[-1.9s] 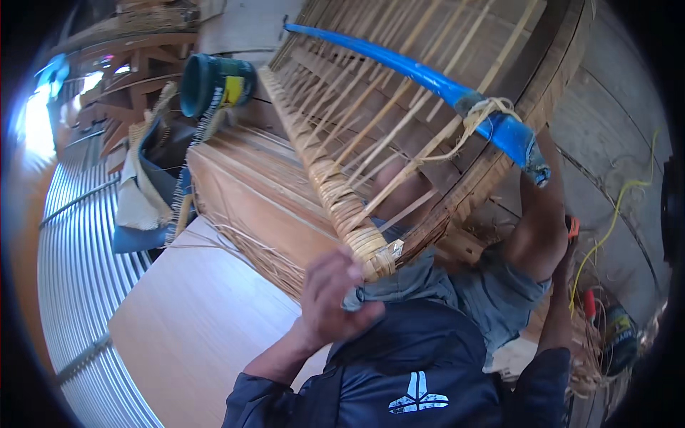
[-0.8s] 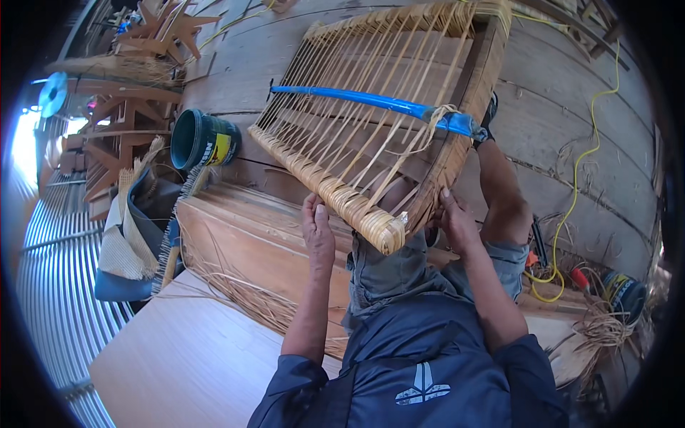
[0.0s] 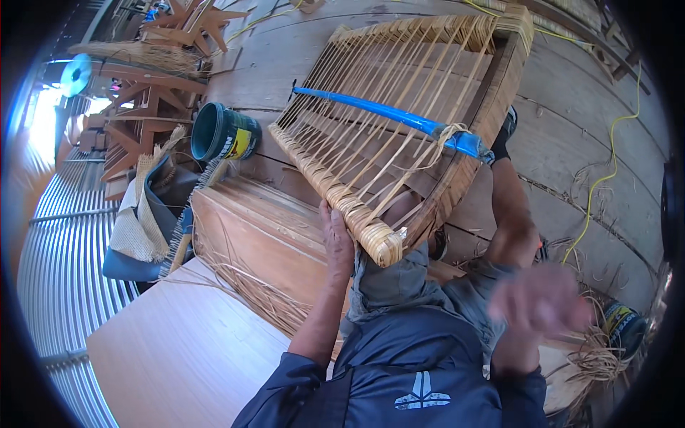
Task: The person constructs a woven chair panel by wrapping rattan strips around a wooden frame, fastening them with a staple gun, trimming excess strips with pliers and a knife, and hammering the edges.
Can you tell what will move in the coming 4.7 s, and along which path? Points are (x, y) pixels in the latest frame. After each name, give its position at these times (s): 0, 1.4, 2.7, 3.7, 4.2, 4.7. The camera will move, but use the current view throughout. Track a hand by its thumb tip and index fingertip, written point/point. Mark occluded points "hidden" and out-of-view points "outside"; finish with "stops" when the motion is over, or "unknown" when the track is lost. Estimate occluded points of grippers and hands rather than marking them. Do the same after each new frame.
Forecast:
wooden chair panel with rattan strands and blue pipe: (396, 121) (418, 123) (436, 138) (363, 133) (328, 146) (365, 135)
left hand: (333, 211)/(333, 199) (359, 249)/(381, 245) (381, 265)/(363, 231) (414, 256)/(391, 225) (395, 266)/(380, 236) (390, 264)/(367, 234)
right hand: (575, 314)/(550, 320) (447, 239)/(444, 244) (445, 240)/(442, 244) (443, 235)/(438, 239) (438, 235)/(436, 245) (441, 249)/(437, 253)

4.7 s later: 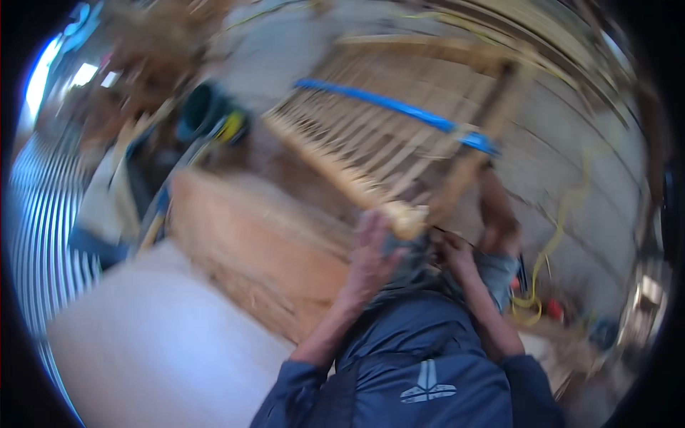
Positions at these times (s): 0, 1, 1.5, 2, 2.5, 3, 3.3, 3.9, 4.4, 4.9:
wooden chair panel with rattan strands and blue pipe: (401, 118) (453, 115) (443, 128) (442, 141) (452, 145) (438, 137) (431, 130) (409, 128) (427, 114) (471, 103)
left hand: (396, 246)/(378, 214) (389, 147)/(390, 150) (391, 167)/(377, 160) (386, 170)/(381, 176) (393, 188)/(377, 212) (356, 151)/(349, 151) (374, 164)/(365, 143) (373, 162)/(361, 140) (325, 128)/(332, 133) (451, 148)/(451, 152)
right hand: (436, 239)/(431, 244) (489, 199)/(488, 191) (472, 213)/(469, 213) (464, 229)/(466, 229) (463, 226)/(461, 224) (462, 229)/(461, 227) (466, 227)/(464, 226) (472, 237)/(470, 234) (503, 215)/(501, 210) (516, 185)/(506, 181)

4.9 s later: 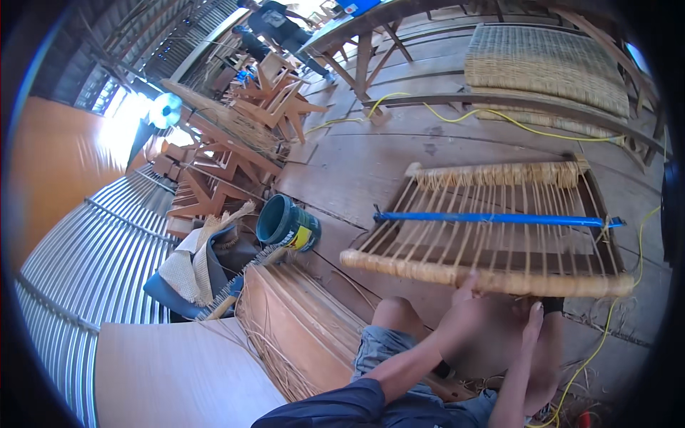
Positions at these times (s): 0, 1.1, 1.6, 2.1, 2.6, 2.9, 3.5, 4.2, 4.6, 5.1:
wooden chair panel with rattan strands and blue pipe: (492, 223) (503, 240) (495, 273) (497, 279) (525, 257) (524, 249) (522, 260) (501, 230) (515, 231) (520, 231)
left hand: (472, 274)/(475, 276) (362, 270)/(371, 279) (380, 325)/(385, 324) (367, 330)/(380, 328) (400, 350)/(387, 330) (403, 357)/(388, 330) (399, 364)/(391, 337) (380, 338)/(378, 322) (405, 318)/(404, 304) (458, 371)/(461, 355)
right hand: (538, 303)/(532, 298) (549, 299)/(549, 298) (584, 316)/(575, 317) (590, 314)/(586, 322) (591, 303)/(606, 295) (543, 304)/(561, 294) (542, 309)/(553, 302) (517, 298)/(526, 299) (548, 345)/(557, 338) unknown

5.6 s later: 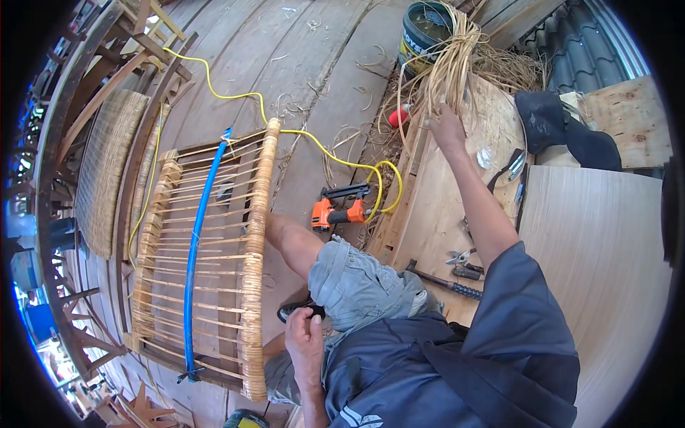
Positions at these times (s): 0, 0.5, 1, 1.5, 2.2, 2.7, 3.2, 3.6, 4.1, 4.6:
long thin rattan strips: hidden (413, 105) (417, 94) (421, 105) (326, 223) (229, 289) (227, 333) (227, 339) (223, 320) (431, 56)
left hand: (316, 320)/(310, 314) (329, 306)/(324, 300) (328, 308)/(323, 303) (328, 287)/(324, 281) (266, 331)/(264, 328) outside outside outside (180, 310)/(184, 310) (50, 220)/(67, 185)
right hand: (436, 117)/(440, 113) (418, 160)/(413, 163) (407, 119)/(410, 114) (414, 125)/(414, 121) (299, 344)/(298, 339) (246, 211)/(245, 210) (233, 228)/(233, 233) (268, 195)/(263, 193) (270, 342)/(262, 329) (440, 65)/(437, 63)

